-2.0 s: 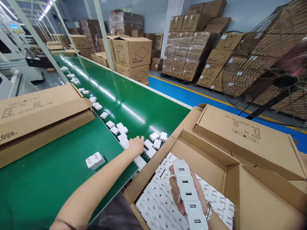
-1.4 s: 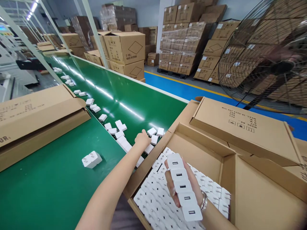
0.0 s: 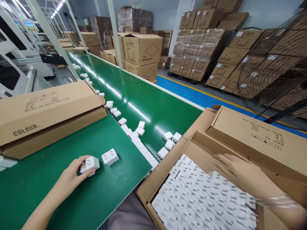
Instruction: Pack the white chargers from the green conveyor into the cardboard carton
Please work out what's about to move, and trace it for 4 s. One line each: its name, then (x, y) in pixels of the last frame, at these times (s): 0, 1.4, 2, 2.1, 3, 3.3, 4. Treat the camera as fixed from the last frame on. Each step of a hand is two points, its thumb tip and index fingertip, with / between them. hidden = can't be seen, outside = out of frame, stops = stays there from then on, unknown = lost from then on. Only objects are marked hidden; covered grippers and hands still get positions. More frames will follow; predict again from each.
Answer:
row of white chargers: (110, 157) (102, 165) (159, 178) (186, 182) (214, 194) (213, 195) (210, 197)
left hand: (94, 168)/(91, 162) (103, 175)/(97, 149) (93, 171)/(97, 156) (96, 171)/(104, 162) (151, 165)/(157, 160) (150, 166)/(156, 167) (152, 165)/(157, 169)
right hand: (207, 161)/(203, 159) (99, 175)/(103, 162) (151, 154)/(145, 174) (188, 167)/(176, 187) (210, 174)/(194, 186) (210, 174)/(196, 184) (207, 168)/(192, 175)

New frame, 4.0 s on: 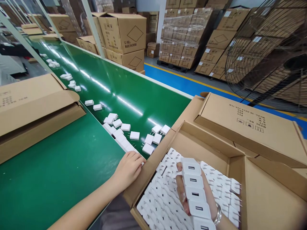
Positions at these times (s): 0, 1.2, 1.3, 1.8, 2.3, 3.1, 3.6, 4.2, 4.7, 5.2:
row of white chargers: (195, 195) (199, 162) (199, 162) hidden hidden hidden hidden hidden hidden hidden
row of white chargers: hidden hidden hidden hidden (154, 139) (154, 149) (114, 165) (109, 166) (104, 168) (176, 190)
left hand: (139, 163)/(144, 167) (141, 153)/(150, 148) (142, 152)/(150, 148) (136, 147)/(143, 144) (147, 145)/(151, 141) (147, 149)/(154, 148) (114, 169)/(117, 162) (88, 165)/(97, 161) (88, 172)/(93, 186) (121, 163)/(125, 158)
right hand: (193, 163)/(178, 172) (193, 148)/(187, 147) (204, 153)/(197, 151) (199, 144)/(197, 145) (198, 144)/(195, 144) (157, 131)/(156, 128) (131, 160)/(133, 153) (104, 180)/(110, 161) (97, 184)/(103, 164) (170, 158)/(159, 179)

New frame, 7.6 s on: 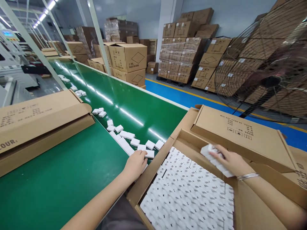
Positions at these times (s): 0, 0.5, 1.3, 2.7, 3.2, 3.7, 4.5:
row of white chargers: (217, 160) (213, 170) hidden hidden hidden hidden hidden
row of white chargers: hidden (147, 147) (113, 163) (118, 171) (119, 170) (113, 173) (144, 185)
left hand: (145, 160)/(148, 159) (145, 154)/(147, 150) (105, 173)/(113, 163) (115, 181)/(116, 168) (116, 183)/(116, 169) (108, 176)/(108, 167) (99, 170)/(102, 187)
right hand: (211, 152)/(211, 152) (206, 156)/(202, 157) (158, 146)/(158, 142) (145, 157)/(146, 154) (143, 161)/(142, 156) (112, 186)/(112, 169) (146, 161)/(135, 181)

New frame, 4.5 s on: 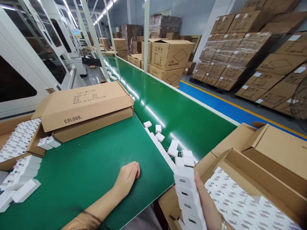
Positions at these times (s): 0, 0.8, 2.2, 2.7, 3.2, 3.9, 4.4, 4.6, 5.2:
row of white chargers: (189, 201) (211, 221) hidden (242, 179) (231, 180) hidden hidden hidden hidden
row of white chargers: hidden hidden hidden hidden hidden (183, 148) (156, 152) (146, 163) (153, 164)
left hand: (137, 163)/(137, 180) (139, 165)/(137, 180) (139, 165)/(137, 180) (140, 165)/(137, 180) (166, 158)/(168, 161) (179, 152)/(181, 148) (149, 157)/(153, 151) (140, 169)/(144, 160) (148, 174)/(148, 165)
right hand: (192, 174)/(175, 190) (205, 195)/(190, 204) unknown

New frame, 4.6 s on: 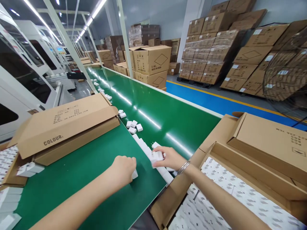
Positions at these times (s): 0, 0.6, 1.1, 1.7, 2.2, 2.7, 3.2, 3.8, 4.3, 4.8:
row of white chargers: (134, 173) (142, 174) (142, 177) (132, 185) (135, 186) (215, 219) (219, 223) (217, 223) (218, 222) (212, 220)
left hand: (128, 181)/(132, 171) (138, 185)/(138, 174) (137, 190)/(140, 177) (120, 197)/(122, 198) (122, 197)/(124, 202) (123, 192)/(126, 201) (122, 190)/(125, 200) (120, 187)/(123, 198) stops
right hand: (153, 167)/(153, 156) (152, 148)/(153, 145) (152, 187)/(147, 174) (130, 201)/(130, 180) (130, 199)/(135, 180) (205, 190)/(190, 205) (210, 191)/(197, 205) (209, 191)/(195, 199) (212, 187)/(203, 216) (209, 183)/(199, 209)

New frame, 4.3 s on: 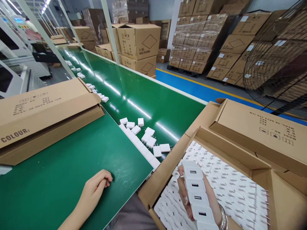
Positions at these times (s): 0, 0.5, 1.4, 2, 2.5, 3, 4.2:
row of white chargers: (198, 197) (193, 196) (237, 169) (239, 169) (239, 169) (239, 169) hidden
row of white chargers: hidden hidden hidden hidden (158, 151) (117, 167) (124, 176)
left hand: (105, 179)/(110, 186) (106, 179)/(110, 186) (147, 146)/(151, 143) (148, 143)/(155, 135) (164, 156)/(163, 148) (121, 170)/(122, 156) (118, 184)/(122, 172)
right hand: (194, 167)/(185, 193) (192, 164)/(182, 187) (231, 162)/(226, 160) (159, 147)/(160, 143) (168, 135)/(172, 133) (160, 139)/(160, 134) (132, 184)/(132, 170)

